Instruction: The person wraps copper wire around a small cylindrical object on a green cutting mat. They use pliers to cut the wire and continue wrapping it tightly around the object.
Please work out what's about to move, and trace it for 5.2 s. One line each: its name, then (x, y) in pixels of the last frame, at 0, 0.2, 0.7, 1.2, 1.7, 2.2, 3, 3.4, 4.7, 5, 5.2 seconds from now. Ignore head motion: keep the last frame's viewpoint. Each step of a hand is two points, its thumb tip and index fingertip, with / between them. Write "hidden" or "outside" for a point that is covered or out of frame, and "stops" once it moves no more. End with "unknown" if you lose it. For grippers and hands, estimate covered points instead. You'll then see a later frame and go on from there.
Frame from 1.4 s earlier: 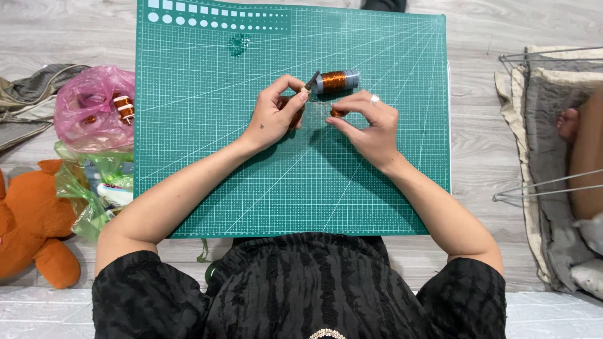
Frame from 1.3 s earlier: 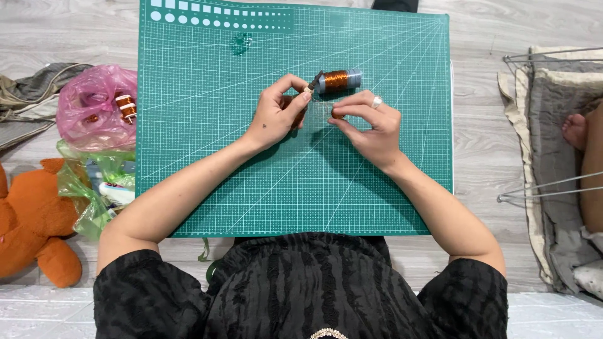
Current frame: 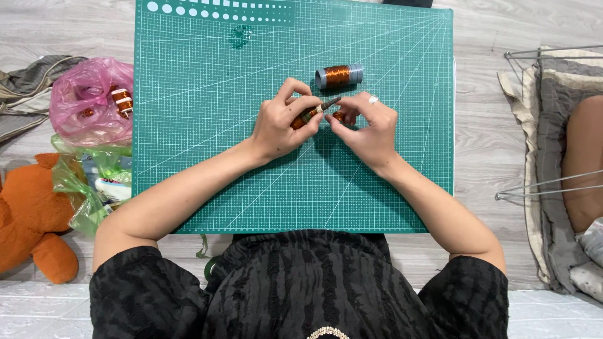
pointed metal tool with copper-wire-wrapped handle: (309, 115) (311, 120) (308, 114) (299, 103) (298, 99) (309, 121) (292, 92) (290, 88) stops
small copper wire coil: (339, 117) (337, 118) (339, 113) (341, 108) (335, 117) (336, 115) (355, 108) (359, 108) (352, 118) (358, 107) (367, 96)
left hand: (322, 114)/(318, 107) (325, 121)/(323, 112) (323, 113)/(318, 105) (312, 95)/(311, 93) (310, 91)/(311, 94) (327, 121)/(325, 114) (292, 75)/(297, 78) (287, 70)/(293, 73) (292, 72)/(297, 75) (288, 70)/(294, 72) (288, 69)/(293, 73)
right hand: (330, 112)/(335, 103) (328, 116)/(331, 102) (331, 106)/(332, 96) (345, 105)/(340, 94) (328, 126)/(330, 111) (328, 120)/(332, 104) (349, 112)/(347, 102) (350, 112)/(344, 102) (341, 119)/(337, 116) (346, 106)/(342, 98) (357, 94)/(356, 82)

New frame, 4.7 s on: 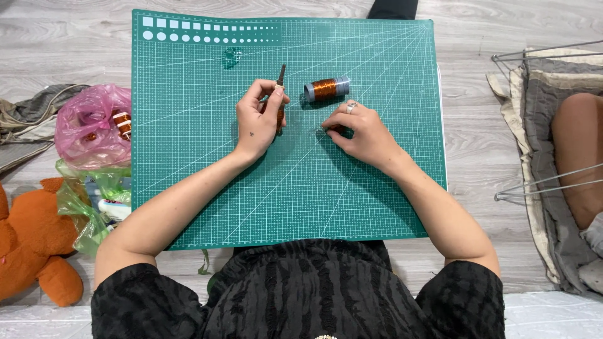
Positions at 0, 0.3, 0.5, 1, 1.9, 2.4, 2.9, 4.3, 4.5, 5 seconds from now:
small copper wire coil: (339, 129) (343, 118) (351, 108) (374, 100) (400, 80) (414, 91) (408, 86) (401, 75) (406, 68) (398, 91)
left hand: (278, 89)/(284, 91) (275, 87)/(280, 89) (274, 87)/(280, 89) (275, 87)/(281, 90) (277, 87)/(278, 93) (274, 86)/(277, 93) (270, 85)/(272, 90) (271, 85)/(277, 88) (265, 84)/(272, 87) (264, 85)/(272, 89)
right hand: (329, 131)/(324, 128) (332, 118)/(327, 111) (342, 106)/(338, 95) (365, 95)/(361, 92) (392, 78)/(398, 66) (414, 85)/(414, 60) (405, 97)/(407, 67) (406, 72)/(412, 56) (411, 68)/(420, 55) (400, 84)/(404, 71)

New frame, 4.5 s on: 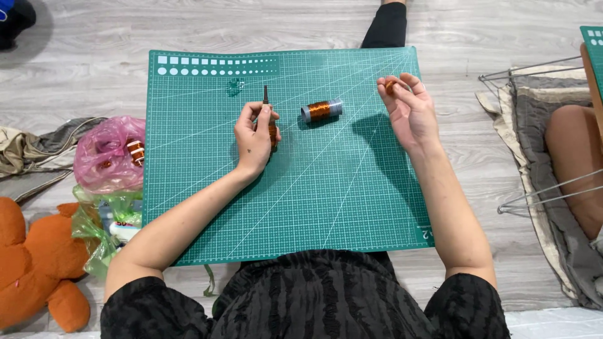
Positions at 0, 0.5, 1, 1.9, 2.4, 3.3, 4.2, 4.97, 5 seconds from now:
pointed metal tool with copper-wire-wrapped handle: (270, 124) (270, 125) (270, 124) (269, 124) (268, 123) (190, 82) (169, 80) (164, 79) (164, 79)
small copper wire coil: (391, 88) (384, 107) (381, 115) (409, 82) (411, 92) (393, 90) (391, 125) (389, 110) (389, 111)
left hand: (264, 106)/(271, 109) (264, 107)/(271, 110) (264, 106)/(271, 110) (262, 106)/(269, 109) (260, 106)/(267, 109) (173, 64)/(183, 69) (150, 64)/(160, 69) (144, 63)/(155, 68) (144, 63)/(155, 68)
right hand: (395, 87)/(402, 76) (386, 101)/(388, 90) (381, 108)/(379, 99) (416, 80)/(424, 77) (413, 90)/(424, 77) (394, 89)/(403, 85) (388, 120)/(393, 104) (384, 109)/(363, 103) (382, 109)/(364, 103)

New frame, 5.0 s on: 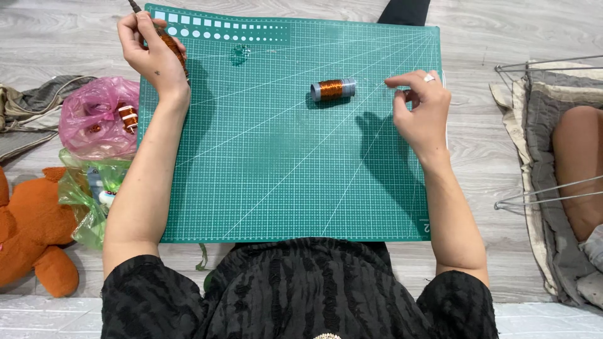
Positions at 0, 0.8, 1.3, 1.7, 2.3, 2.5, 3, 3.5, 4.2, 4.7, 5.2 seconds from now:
pointed metal tool with copper-wire-wrapped handle: (162, 37) (267, 87) (292, 116) (308, 140) (312, 148) (311, 147) (306, 128) (296, 116) (308, 138) (311, 146) (310, 144)
small copper wire coil: (411, 96) (392, 118) (381, 132) (386, 131) (400, 132) (397, 132) (394, 135) (402, 138) (428, 164) (424, 163) (408, 158)
left hand: (139, 15)/(152, 23) (277, 77)/(276, 81) (305, 109)/(304, 107) (320, 142)/(321, 134) (316, 157)/(325, 128) (316, 154)/(324, 130) (317, 132)/(312, 123) (306, 119)/(301, 111) (316, 142)/(315, 133) (317, 153)/(314, 137) (316, 151)/(316, 137)
right hand: (404, 93)/(385, 85) (362, 99)/(363, 94) (315, 134)/(309, 130) (326, 126)/(323, 125) (324, 128)/(336, 133) (325, 130)/(334, 140) (328, 134)/(325, 135) (325, 138)/(310, 126) (329, 129)/(320, 122) (325, 120)/(325, 122) (317, 132)/(327, 139)

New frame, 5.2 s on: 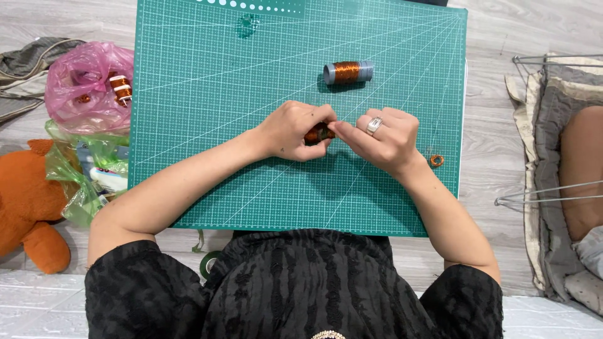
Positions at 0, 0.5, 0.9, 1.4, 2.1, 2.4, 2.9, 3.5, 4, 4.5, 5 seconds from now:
pointed metal tool with copper-wire-wrapped handle: (322, 133) (322, 119) (313, 103) (324, 134) (323, 133) (322, 118) (326, 132) (328, 139) (325, 131) (323, 115) (328, 136)
small copper wire coil: (436, 160) (437, 162) (442, 158) (453, 169) (441, 164) (438, 164) (453, 176) hidden hidden (437, 142) hidden
left hand: (329, 141)/(330, 126) (330, 126)/(328, 116) (323, 107)/(317, 98) (333, 140)/(330, 131) (331, 141)/(336, 126) (331, 124)/(329, 113) (334, 138)/(334, 127) (332, 144)/(341, 129) (334, 136)/(335, 124) (333, 119)/(328, 111) (333, 143)/(336, 129)
right hand: (334, 123)/(345, 130) (336, 127)/(343, 132) (346, 117)/(333, 118) (344, 110)/(345, 112) (336, 124)/(348, 130) (341, 128)/(341, 131) (345, 125)/(342, 123) (347, 117)/(352, 121) (338, 136)/(344, 139) (351, 119)/(341, 122) (347, 115)/(353, 123)

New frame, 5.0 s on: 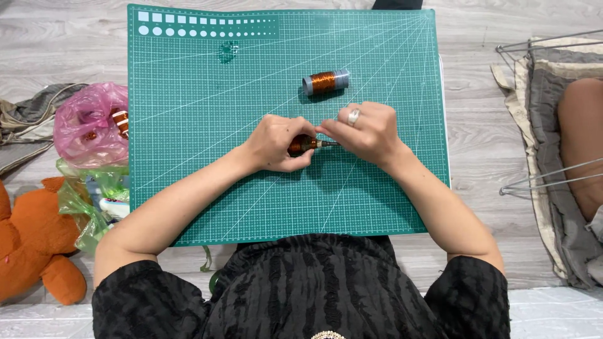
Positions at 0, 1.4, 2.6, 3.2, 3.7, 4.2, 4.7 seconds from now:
pointed metal tool with copper-wire-wrapped handle: (307, 143) (305, 143) (305, 142) (303, 137) (290, 123) (302, 145) (301, 143)
left hand: (313, 149)/(313, 135) (311, 151)/(316, 134) (312, 149)/(319, 127) (311, 142)/(313, 126) (302, 126)/(299, 115) (309, 152)/(308, 140) (310, 151)/(316, 126)
right hand: (319, 121)/(328, 128) (315, 139)/(327, 143) (316, 124)/(327, 127) (318, 117)/(326, 122) (320, 133)/(318, 133) (316, 123)/(317, 120) (309, 139)/(317, 140)

